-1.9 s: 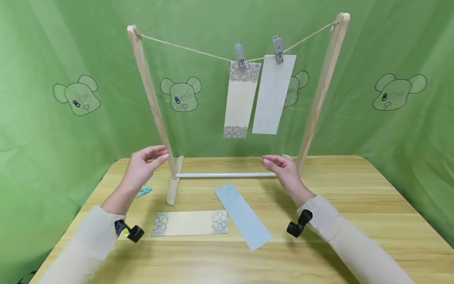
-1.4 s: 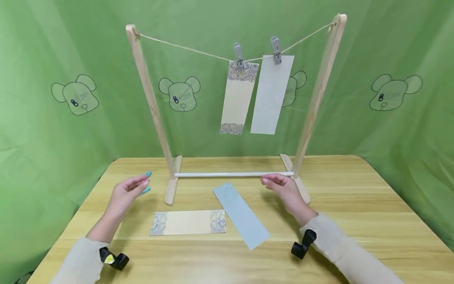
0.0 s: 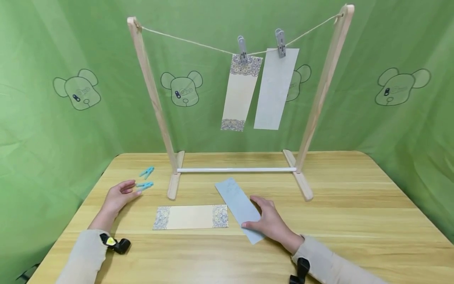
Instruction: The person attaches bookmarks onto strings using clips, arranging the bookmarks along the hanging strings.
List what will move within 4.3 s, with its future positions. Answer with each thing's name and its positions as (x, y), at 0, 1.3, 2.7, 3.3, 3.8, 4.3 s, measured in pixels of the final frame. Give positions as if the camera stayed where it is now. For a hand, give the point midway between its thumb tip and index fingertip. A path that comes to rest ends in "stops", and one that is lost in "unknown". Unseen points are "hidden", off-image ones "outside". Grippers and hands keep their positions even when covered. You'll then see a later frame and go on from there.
light blue bookmark: (241, 210) (236, 208) (240, 189) (231, 170) (221, 149) (217, 132)
turquoise clothespin: (145, 185) (144, 185) (152, 162) (169, 137) (179, 112) (189, 87)
left hand: (151, 185) (152, 186) (159, 159) (177, 128) (188, 102) (200, 79)
right hand: (257, 208) (254, 214) (267, 190) (258, 172) (248, 154) (243, 141)

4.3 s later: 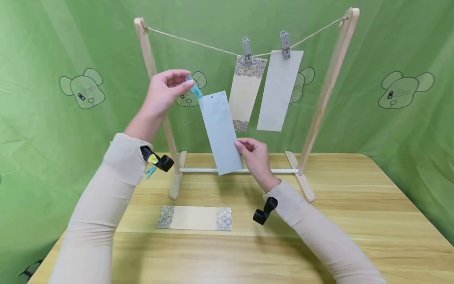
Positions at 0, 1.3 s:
light blue bookmark: (221, 133) (215, 104)
turquoise clothespin: (194, 88) (208, 28)
left hand: (205, 80) (217, 13)
right hand: (246, 141) (240, 117)

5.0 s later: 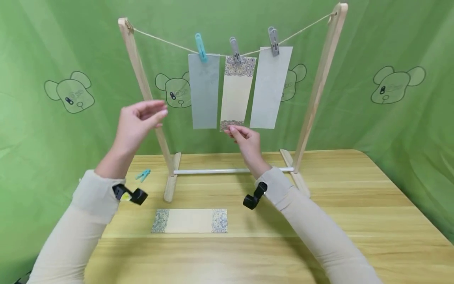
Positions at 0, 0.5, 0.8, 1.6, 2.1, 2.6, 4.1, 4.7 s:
cream bookmark with patterned ends: (189, 221) (189, 221) (189, 221) (189, 221) (189, 221) (189, 221) (197, 210) (200, 169)
turquoise clothespin: (143, 175) (143, 175) (143, 175) (143, 175) (143, 175) (143, 175) (143, 173) (139, 162)
left hand: (177, 108) (164, 150) (157, 161) (147, 169) (150, 173) (152, 176) (154, 175) (149, 163)
right hand: (240, 127) (247, 148) (244, 163) (230, 192) (222, 203) (217, 215) (227, 201) (230, 178)

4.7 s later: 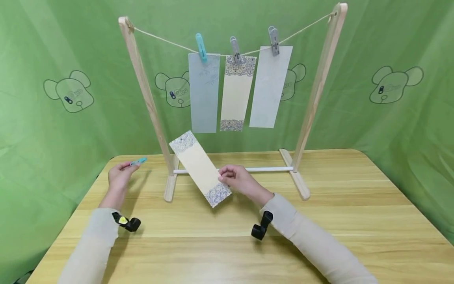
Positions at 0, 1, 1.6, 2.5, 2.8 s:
cream bookmark with patterned ends: (200, 169) (200, 142) (192, 131) (182, 115) (179, 111)
turquoise clothespin: (139, 162) (146, 124) (161, 99) (168, 46) (169, 36)
left hand: (149, 162) (154, 117) (168, 90) (175, 36) (175, 26)
right hand: (230, 177) (229, 155) (222, 146) (210, 135) (208, 132)

